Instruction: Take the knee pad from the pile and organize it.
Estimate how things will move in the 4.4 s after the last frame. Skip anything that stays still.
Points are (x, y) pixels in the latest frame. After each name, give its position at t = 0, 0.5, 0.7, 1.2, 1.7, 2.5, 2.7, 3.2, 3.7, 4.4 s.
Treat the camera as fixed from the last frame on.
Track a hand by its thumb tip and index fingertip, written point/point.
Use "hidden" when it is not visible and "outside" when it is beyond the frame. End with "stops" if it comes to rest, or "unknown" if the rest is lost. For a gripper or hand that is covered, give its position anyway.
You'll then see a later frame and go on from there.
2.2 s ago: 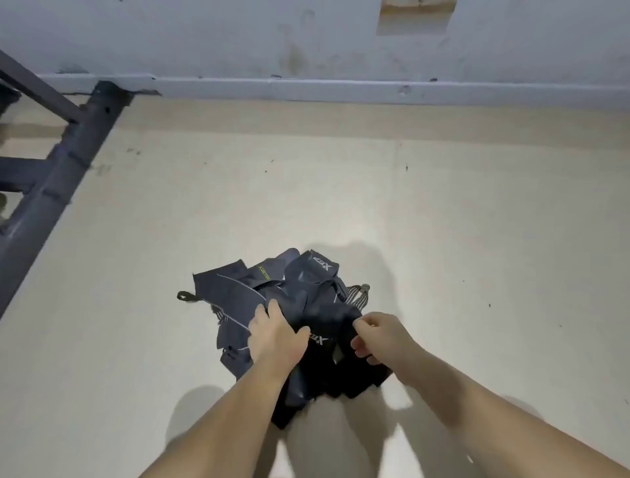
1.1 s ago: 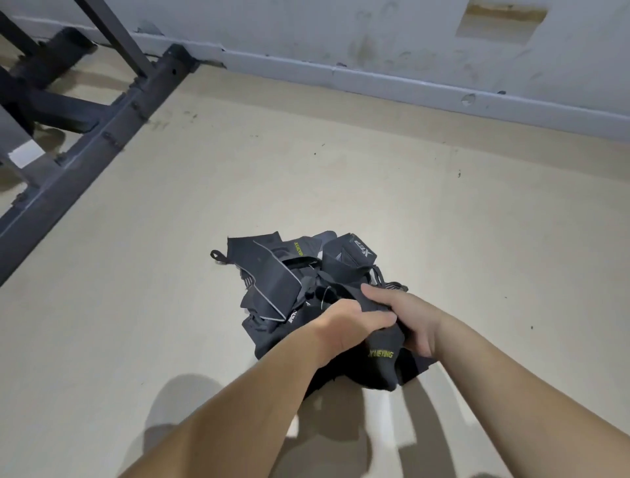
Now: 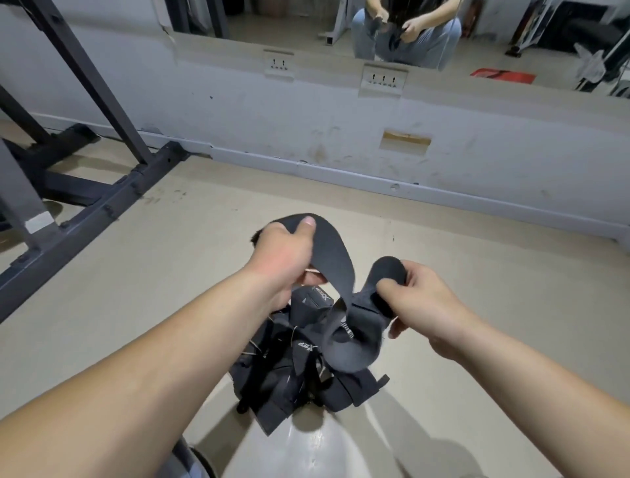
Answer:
black wrap with yellow XUEYING logo: (345, 310) (369, 261) (388, 291) (362, 309) (362, 341) (366, 334) (370, 340) (392, 288) (393, 256) (448, 233)
black XTEP wrap with shiny gray tab: (307, 350) (307, 350) (307, 350) (307, 350) (310, 351) (312, 340) (318, 318) (339, 279) (368, 310) (328, 271)
left hand: (309, 217)/(310, 235) (372, 313)/(388, 258) (373, 261)/(384, 264) (364, 273)/(368, 263) (297, 339)/(297, 341) (320, 316)/(307, 322) (320, 293)/(318, 295) (354, 255)/(357, 255) (343, 281)/(354, 239) (343, 258)/(334, 266)
right hand: (387, 289)/(377, 293) (392, 226)/(372, 221) (417, 187)/(386, 204) (360, 262)/(347, 280) (366, 310)/(360, 311) (360, 320)/(359, 312) (365, 313)/(357, 318) (360, 240)/(354, 248) (360, 280)/(353, 251) (455, 210)/(445, 215)

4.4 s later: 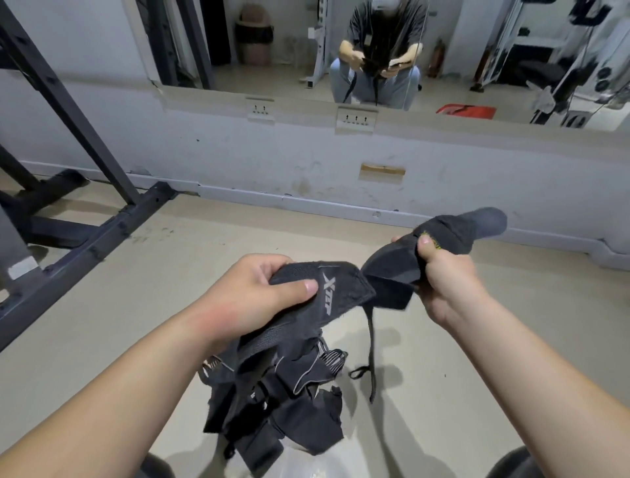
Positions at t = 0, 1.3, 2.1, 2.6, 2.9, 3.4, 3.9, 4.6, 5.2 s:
black wrap with yellow XUEYING logo: (413, 258) (379, 248) (382, 306) (367, 320) (371, 344) (365, 405) (334, 382) (324, 356) (322, 350)
black XTEP wrap with shiny gray tab: (305, 301) (338, 317) (346, 328) (311, 299) (296, 331) (267, 457) (281, 458) (277, 463) (277, 463)
black wrap with gray piping: (228, 345) (228, 345) (228, 345) (228, 345) (228, 345) (228, 345) (228, 345) (250, 342) (302, 307)
left hand: (313, 287)/(305, 296) (330, 272)/(350, 277) (340, 285)/(354, 293) (303, 255)/(311, 262) (296, 280)/(298, 290) (288, 408)/(277, 415) (280, 414)/(279, 417) (247, 349)/(245, 343) (291, 280)/(288, 271)
right hand: (417, 237)/(409, 241) (342, 269)/(327, 269) (382, 233)/(332, 262) (379, 232)/(346, 265) (354, 284)/(356, 292) (351, 335)/(352, 350) (318, 336)/(317, 355) (302, 322)/(305, 339) (321, 267)/(289, 304)

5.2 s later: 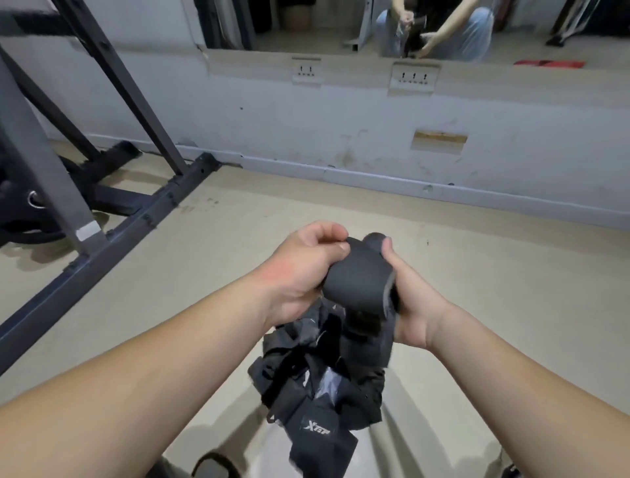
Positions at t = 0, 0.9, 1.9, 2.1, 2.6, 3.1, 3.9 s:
black wrap with yellow XUEYING logo: (379, 330) (392, 271) (373, 267) (377, 269) (388, 332) (435, 415) (386, 352)
black wrap with gray piping: (359, 281) (358, 336) (337, 282) (341, 293) (335, 298) (310, 402) (311, 456)
left hand: (349, 251)/(348, 240) (328, 247)/(344, 257) (299, 222)/(310, 244) (313, 268)/(318, 251) (307, 274)/(320, 274) (314, 374)/(313, 379) (315, 431)/(313, 438)
right hand: (380, 238)/(342, 277) (365, 299)/(344, 289) (339, 283)/(333, 278) (340, 279)/(338, 275) (386, 273)/(382, 285) (413, 363)/(417, 364) (390, 331)/(385, 341)

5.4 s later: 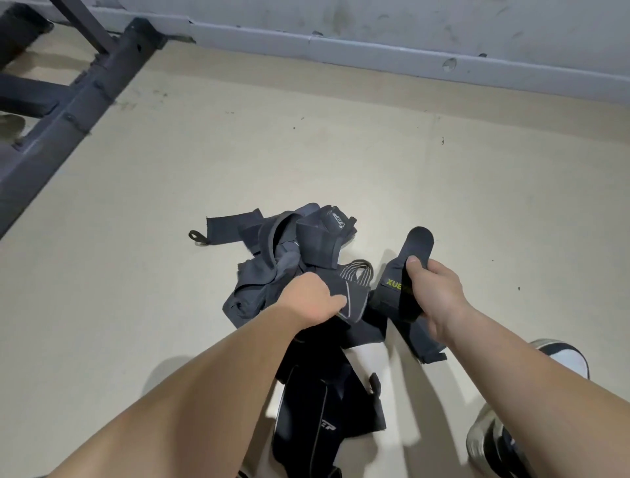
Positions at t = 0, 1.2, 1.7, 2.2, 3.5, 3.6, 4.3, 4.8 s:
black wrap with yellow XUEYING logo: (402, 291) (394, 296) (387, 279) (417, 280) (441, 265) (420, 271) (421, 281) (367, 274)
black wrap with gray piping: (345, 296) (320, 351) (312, 359) (312, 359) (312, 359) (312, 359) (312, 359) (315, 353)
black XTEP wrap with velcro patch: (327, 229) (327, 229) (334, 245) (369, 263) (364, 235) (347, 224) (242, 264) (259, 306)
left hand: (339, 297)/(313, 305) (308, 320)/(308, 323) (311, 264)/(314, 264) (337, 327)/(345, 331) (267, 263)/(297, 265) (302, 259)/(317, 222) (274, 221)/(280, 206) (283, 257)/(281, 263)
right hand: (410, 257)/(402, 274) (397, 263)/(390, 271) (375, 247)/(369, 254) (421, 219)/(400, 222) (487, 156)/(485, 170) (466, 158)/(461, 168) (416, 215)/(419, 229) (351, 341)/(361, 351)

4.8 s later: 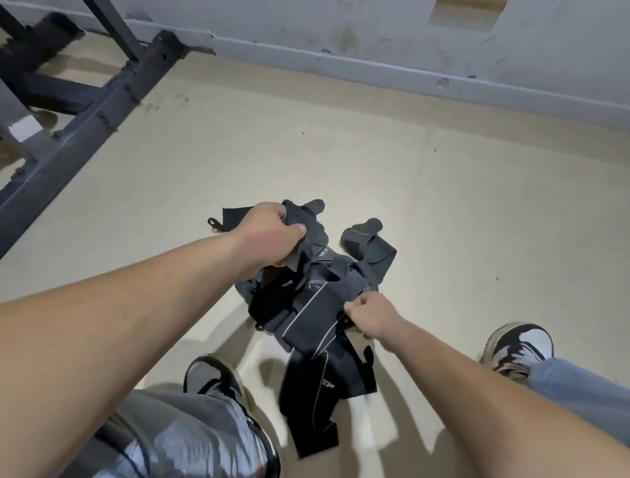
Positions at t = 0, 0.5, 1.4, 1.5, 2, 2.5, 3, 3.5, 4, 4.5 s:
black wrap with gray piping: (319, 317) (317, 306) (516, 217) (520, 201) (438, 170) (481, 130) (498, 115) (493, 125) (367, 246) (479, 182)
black XTEP wrap with velcro patch: (287, 251) (284, 237) (339, 143) (352, 139) (348, 106) (401, 176) (409, 187) (431, 178) (439, 177) (435, 175)
left hand: (300, 227)/(298, 232) (312, 233)/(333, 213) (358, 28)/(385, 9) (367, 7)/(402, 0) outside/(403, 16) outside/(419, 40) (435, 18)/(454, 28) outside/(416, 37) outside/(419, 19) outside/(405, 45)
right hand: (349, 310)/(358, 316) (326, 285)/(343, 287) (568, 55)/outside (543, 61)/(523, 27) (488, 32)/(468, 43) (497, 46)/(473, 51) (479, 33)/(463, 54) (454, 61)/(411, 66) (464, 55)/(410, 63) (475, 41)/(428, 51)

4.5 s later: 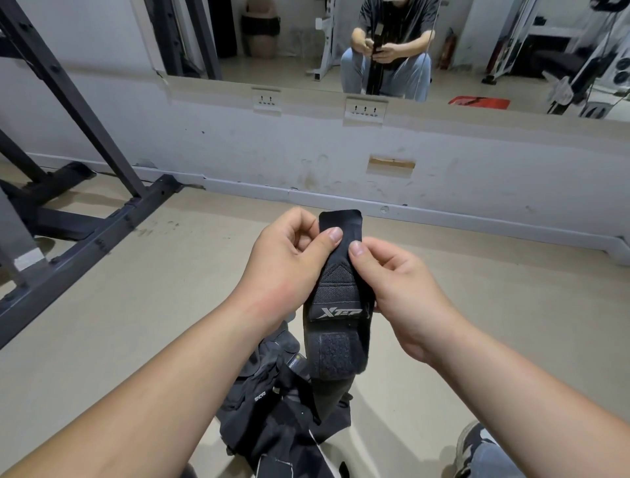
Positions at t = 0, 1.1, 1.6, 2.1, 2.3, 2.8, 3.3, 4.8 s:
black wrap with gray piping: (277, 466) (277, 466) (277, 466) (277, 466) (277, 466) (277, 466) (277, 466) (343, 332)
black wrap with gray piping: (366, 320) (345, 259) (376, 294) (369, 375) (366, 407) (333, 433) (347, 403) (347, 403)
black XTEP wrap with velcro patch: (338, 320) (371, 302) (351, 337) (345, 356) (343, 372) (307, 366) (277, 366) (294, 393)
left hand: (337, 229)/(321, 245) (369, 287)/(378, 274) (356, 329)/(360, 321) (350, 329)/(323, 324) (351, 350)/(328, 344) (314, 344)/(303, 332) (264, 311)/(257, 311) (318, 322)/(330, 346)
right hand: (354, 246)/(333, 249) (364, 253)/(346, 264) (344, 285)/(330, 287) (353, 300)/(322, 311) (355, 314)/(325, 330) (323, 356)/(309, 359) (319, 433)/(320, 434) (353, 273)/(388, 298)

